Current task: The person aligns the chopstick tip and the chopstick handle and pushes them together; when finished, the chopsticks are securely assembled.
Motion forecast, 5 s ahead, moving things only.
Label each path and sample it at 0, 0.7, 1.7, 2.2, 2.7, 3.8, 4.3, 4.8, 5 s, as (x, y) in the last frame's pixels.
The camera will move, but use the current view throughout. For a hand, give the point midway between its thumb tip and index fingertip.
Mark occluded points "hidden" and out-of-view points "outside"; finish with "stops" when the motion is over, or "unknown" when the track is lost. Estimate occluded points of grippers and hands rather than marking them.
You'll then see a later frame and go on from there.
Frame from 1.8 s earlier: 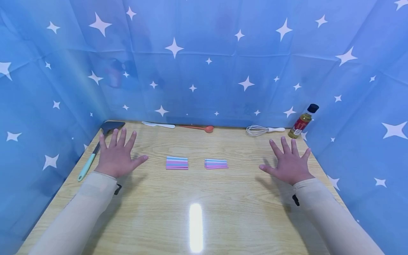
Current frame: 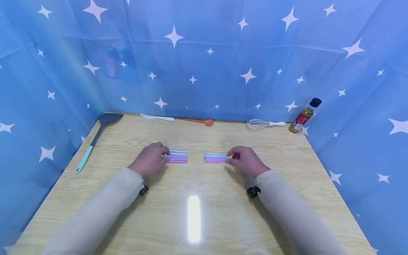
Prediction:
pink chopstick handle: (177, 162) (177, 162) (178, 164) (183, 156) (193, 146) (193, 152) stops
pink chopstick tip: (216, 162) (214, 162) (217, 166) (216, 160) (217, 148) (218, 153) stops
left hand: (174, 158) (176, 163) (175, 163) (183, 157) (191, 149) (192, 153) stops
right hand: (231, 159) (224, 165) (226, 167) (226, 159) (225, 150) (222, 153) stops

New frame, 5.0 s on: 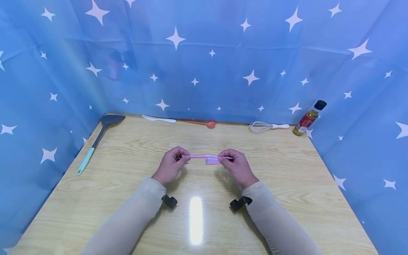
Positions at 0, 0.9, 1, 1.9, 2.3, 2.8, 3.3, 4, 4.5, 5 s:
pink chopstick handle: (194, 157) (195, 156) (195, 155) (194, 155) (194, 155) (185, 149) (161, 144) (158, 148) stops
pink chopstick tip: (219, 157) (219, 157) (219, 157) (218, 158) (219, 157) (208, 149) (182, 142) (178, 143) stops
left hand: (194, 157) (194, 155) (193, 155) (194, 156) (194, 157) (181, 150) (160, 144) (157, 150) (167, 150) (177, 161)
right hand: (224, 158) (224, 158) (224, 158) (223, 159) (223, 159) (227, 154) (226, 158) (225, 164) stops

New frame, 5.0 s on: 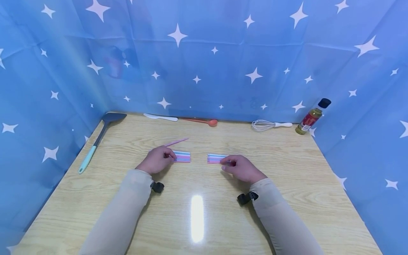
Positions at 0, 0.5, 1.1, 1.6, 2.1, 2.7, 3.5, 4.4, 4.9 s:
pink chopstick handle: (181, 161) (181, 161) (180, 164) (188, 159) (194, 158) (195, 158) (194, 156) stops
pink chopstick tip: (217, 163) (217, 164) (220, 170) (219, 160) (219, 159) (220, 159) (219, 157) stops
left hand: (179, 160) (179, 161) (178, 164) (188, 160) (191, 159) (194, 158) (193, 156) stops
right hand: (227, 166) (227, 166) (232, 171) (226, 161) (225, 159) (224, 160) (226, 158) (227, 154) (226, 154)

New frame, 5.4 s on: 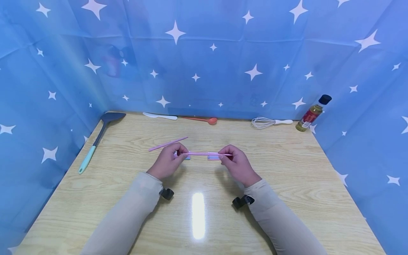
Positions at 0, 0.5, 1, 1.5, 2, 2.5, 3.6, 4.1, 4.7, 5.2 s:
pink chopstick handle: (195, 154) (195, 154) (183, 146) (157, 138) (159, 143) stops
pink chopstick tip: (219, 154) (219, 155) (207, 145) (178, 131) (178, 138) stops
blue chopstick handle: (181, 158) (181, 158) (181, 158) (181, 158) (181, 158) (181, 158) (181, 158) (180, 158) (180, 157) (191, 154)
left hand: (193, 155) (193, 154) (180, 146) (154, 140) (154, 144) (158, 144) (179, 158) (177, 159) (178, 159) (188, 156)
right hand: (224, 155) (224, 155) (228, 148) (232, 148) (229, 156) (228, 161) (227, 164) (233, 163) (235, 163) (230, 157)

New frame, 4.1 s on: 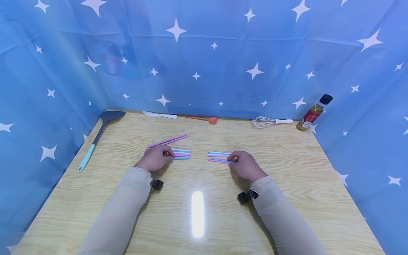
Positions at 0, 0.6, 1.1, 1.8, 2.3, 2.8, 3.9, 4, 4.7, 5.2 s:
blue chopstick handle: (180, 158) (181, 157) (192, 154) (194, 154) (194, 152) (194, 151) (159, 137) (157, 137) (158, 142) (159, 142)
blue chopstick tip: (219, 159) (222, 160) (218, 154) (218, 155) (217, 153) (217, 153) (180, 131) (176, 132) (177, 136) (178, 136)
left hand: (178, 159) (179, 158) (188, 155) (189, 155) (190, 153) (189, 152) (154, 139) (152, 140) (152, 143) (152, 144)
right hand: (233, 162) (236, 163) (231, 156) (230, 156) (230, 155) stops

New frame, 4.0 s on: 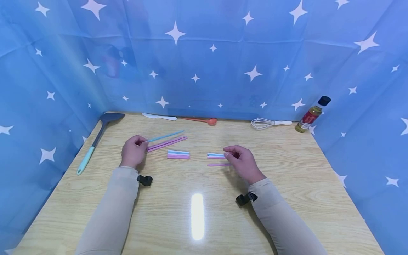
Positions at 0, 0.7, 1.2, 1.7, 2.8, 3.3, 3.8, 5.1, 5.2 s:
left hand: (152, 142) (152, 145) (152, 146) (153, 145) (177, 154) (176, 153) (176, 153) stops
right hand: (229, 152) (229, 153) (229, 153) (229, 158) (229, 160) stops

